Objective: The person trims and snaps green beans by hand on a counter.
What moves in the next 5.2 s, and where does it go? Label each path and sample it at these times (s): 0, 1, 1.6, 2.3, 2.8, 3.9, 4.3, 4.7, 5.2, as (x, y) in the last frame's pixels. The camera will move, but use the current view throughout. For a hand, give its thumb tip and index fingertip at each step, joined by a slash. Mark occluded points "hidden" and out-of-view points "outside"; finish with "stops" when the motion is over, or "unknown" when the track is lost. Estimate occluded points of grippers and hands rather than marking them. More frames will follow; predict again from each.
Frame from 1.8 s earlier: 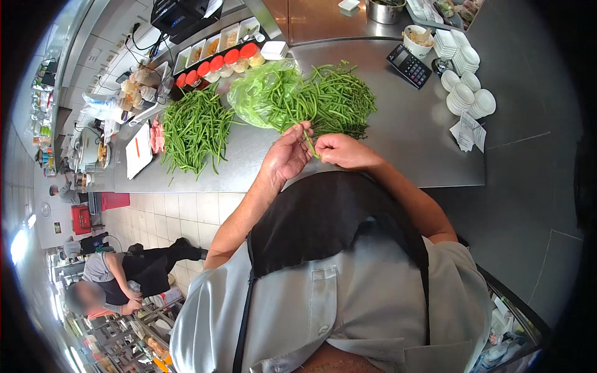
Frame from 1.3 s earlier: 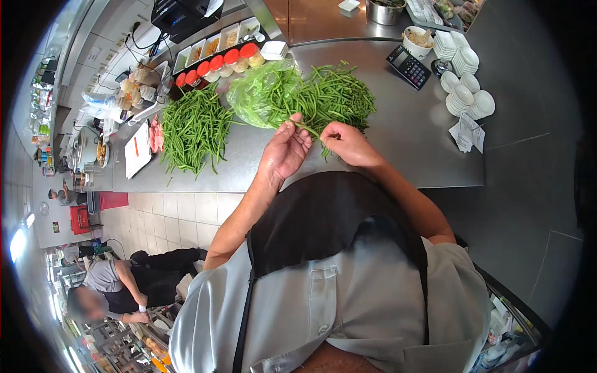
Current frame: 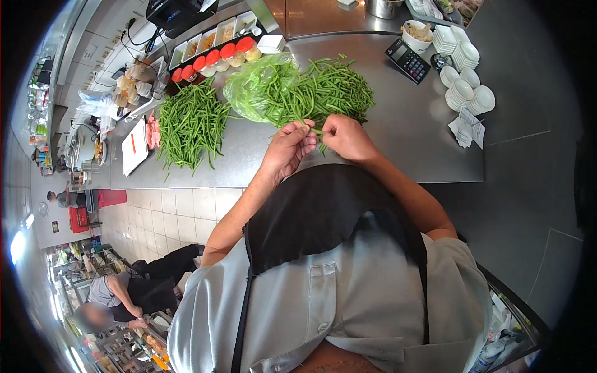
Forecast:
green bean: hidden (268, 117) (278, 132) (303, 128) (309, 131) hidden hidden hidden hidden
green bean: hidden hidden hidden hidden hidden hidden hidden (290, 126) (300, 137)
left hand: (303, 125)/(311, 123) (278, 115)/(273, 115) (279, 134)/(272, 133) (300, 133)/(296, 137) (304, 133)/(304, 137) (220, 116)/(209, 108) (267, 117)/(266, 119) (295, 131)/(292, 125) (296, 140)/(294, 137)
right hand: (327, 134)/(328, 132) (332, 124)/(334, 121) (313, 119)/(315, 114) (316, 126)/(315, 123) (319, 121)/(314, 125) (333, 125)/(331, 132) (320, 135)/(318, 136) (293, 127)/(295, 120) (304, 142)/(308, 139)

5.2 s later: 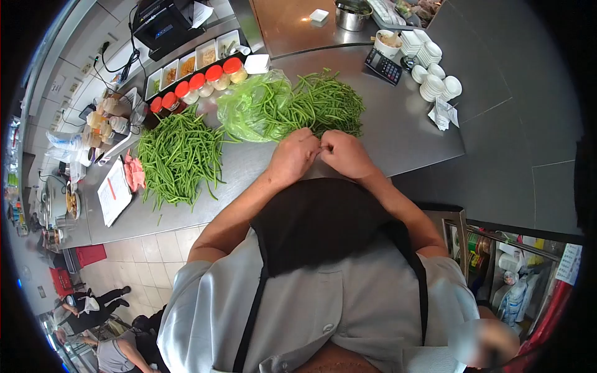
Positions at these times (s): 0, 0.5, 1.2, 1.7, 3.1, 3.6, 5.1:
green bean: (320, 145) (302, 128) (311, 140) hidden hidden hidden hidden
left hand: (317, 149)/(316, 146) (277, 118)/(282, 118) (294, 133)/(299, 132) (293, 143)/(301, 133) (289, 120)/(293, 122) (286, 122)/(294, 123) (311, 143)/(309, 143)
right hand: (324, 149)/(326, 147) (330, 133)/(327, 127) (324, 144)/(322, 142) (327, 146)/(323, 143) (321, 145)/(320, 144) (326, 144)/(325, 146) (325, 140)/(321, 146)

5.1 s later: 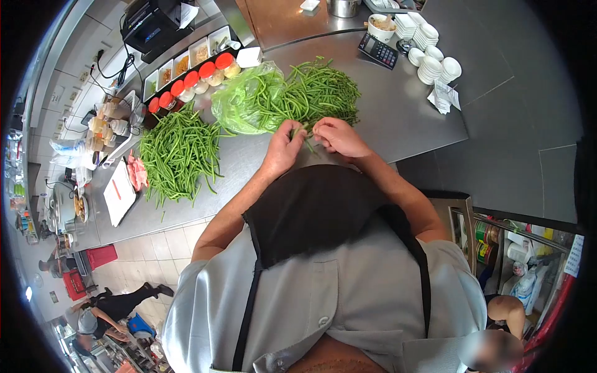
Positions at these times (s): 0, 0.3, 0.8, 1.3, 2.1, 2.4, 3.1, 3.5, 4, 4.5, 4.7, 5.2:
green plastic bag: (243, 97) (243, 97) (243, 97) (243, 97) (243, 97) (243, 97) (243, 97) (243, 97) (246, 93) (268, 90) (281, 83) (259, 92)
heap of untrimmed green beans: (298, 100) (298, 100) (298, 100) (298, 100) (298, 100) (298, 100) (298, 100) (298, 100) (295, 103) (302, 102) (308, 104) (310, 104)
green bean: (309, 132) (298, 129) (294, 131) hidden hidden hidden hidden hidden hidden hidden hidden hidden
green bean: hidden hidden hidden hidden (312, 137) (311, 139) (287, 127) (303, 141) hidden hidden hidden hidden
left hand: (303, 131)/(301, 132) (287, 118)/(287, 121) (282, 122)/(283, 121) (205, 132)/(198, 124) (306, 139)/(306, 135) (306, 143)/(306, 137) (267, 115)/(269, 115) (280, 133)/(284, 133) (243, 105)/(227, 95) (276, 89)/(276, 87) (290, 85)/(293, 81) (248, 78)/(235, 70)
right hand: (318, 128)/(314, 134) (314, 134)/(311, 132) (311, 138)/(312, 138) (330, 119)/(333, 119) (319, 137)/(319, 133) (315, 139)/(315, 137) (308, 134)/(303, 129) (325, 117)/(323, 121) (338, 122)/(339, 112) (345, 126)/(346, 116) stops

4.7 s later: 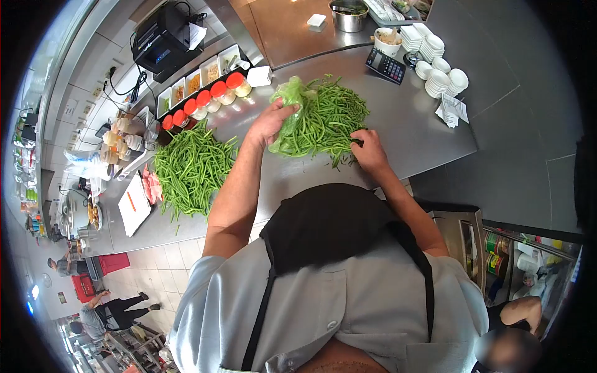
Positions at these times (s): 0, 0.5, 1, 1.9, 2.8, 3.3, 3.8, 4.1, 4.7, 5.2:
green plastic bag: (290, 104) (270, 112) (265, 118) stops
heap of untrimmed green beans: (317, 125) (319, 124) (319, 124) (331, 114) (339, 118) (348, 116) (378, 106) stops
left hand: (299, 107)/(301, 102) (258, 99)/(245, 91) (314, 173)/(305, 146) (301, 100)/(299, 102) (314, 149)/(303, 133) (324, 161)/(321, 137) (341, 143)/(342, 128) (348, 136)/(350, 123) (331, 137)/(329, 132) (344, 139)/(340, 140)
right hand: (353, 145)/(354, 135) (355, 146)/(355, 137) (354, 167)/(361, 141) (349, 103)/(348, 87) (336, 133)/(330, 121) (347, 135)/(338, 111) (357, 135)/(358, 129) (360, 131)/(360, 125) (360, 127)/(359, 122) (345, 135)/(344, 132)

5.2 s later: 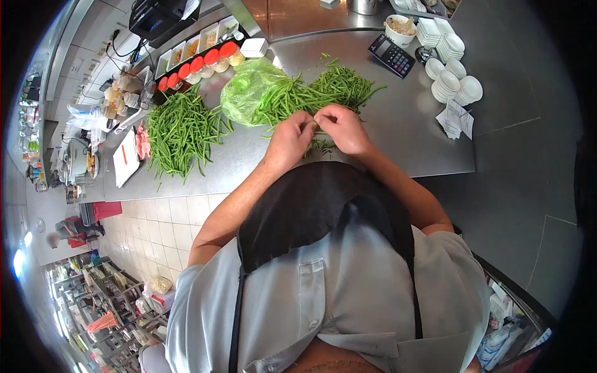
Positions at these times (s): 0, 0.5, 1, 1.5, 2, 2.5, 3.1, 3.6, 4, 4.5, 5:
green bean: (314, 122) (301, 122) (298, 124) (302, 126) (302, 125) (275, 145) hidden hidden hidden hidden hidden
green bean: hidden hidden hidden hidden hidden hidden hidden (318, 112) (290, 118) (293, 117) (295, 133)
left hand: (315, 126)/(311, 127) (279, 109)/(285, 110) (277, 111)/(284, 110) (281, 113)/(285, 112) (281, 118)/(286, 115) (264, 127)/(269, 126) (316, 115)/(317, 103) (314, 119)/(310, 117) (271, 100)/(275, 103) (274, 105)/(280, 105) (284, 120)/(291, 120)
right hand: (318, 122)/(318, 119) (322, 128)/(322, 126) (318, 135)/(317, 133) (321, 133)/(319, 131) (319, 132)/(319, 131) (333, 99)/(335, 97) (333, 104)/(334, 102) (322, 114)/(323, 111) (322, 121)/(321, 119) (308, 126)/(309, 125) (321, 99)/(324, 93)

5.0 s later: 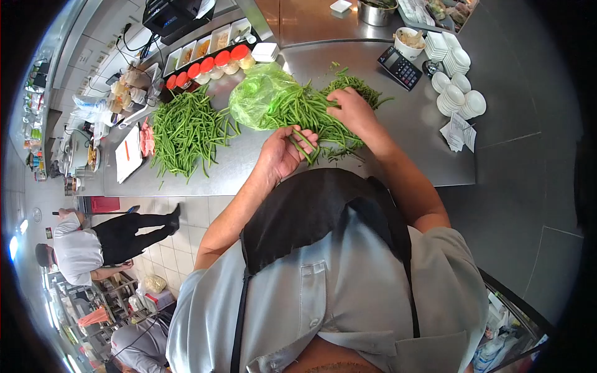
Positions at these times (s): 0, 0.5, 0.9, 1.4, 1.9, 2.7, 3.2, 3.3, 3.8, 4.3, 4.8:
green bean: hidden (308, 112) (310, 116) (306, 125) (307, 127) hidden hidden hidden hidden hidden hidden
green bean: hidden hidden hidden hidden hidden (319, 121) (308, 127) (308, 127) (273, 133) hidden hidden
left hand: (294, 125)/(300, 126) (309, 116)/(309, 110) (312, 124)/(312, 122) (290, 117)/(296, 116) (290, 121)/(296, 120) (313, 120)/(316, 123) (292, 116)/(298, 117) (293, 117)/(299, 116) (253, 123)/(263, 123) (297, 150)/(300, 141) (290, 142)/(293, 132)
right hand: (330, 107)/(334, 101) (317, 112)/(318, 108) (315, 118)/(318, 117) (320, 130)/(319, 132) (327, 119)/(325, 119) (328, 119)/(325, 122) (323, 129)/(322, 129) (323, 130)/(322, 130) (311, 142)/(315, 147) (304, 155)/(312, 147) (314, 147)/(318, 145)

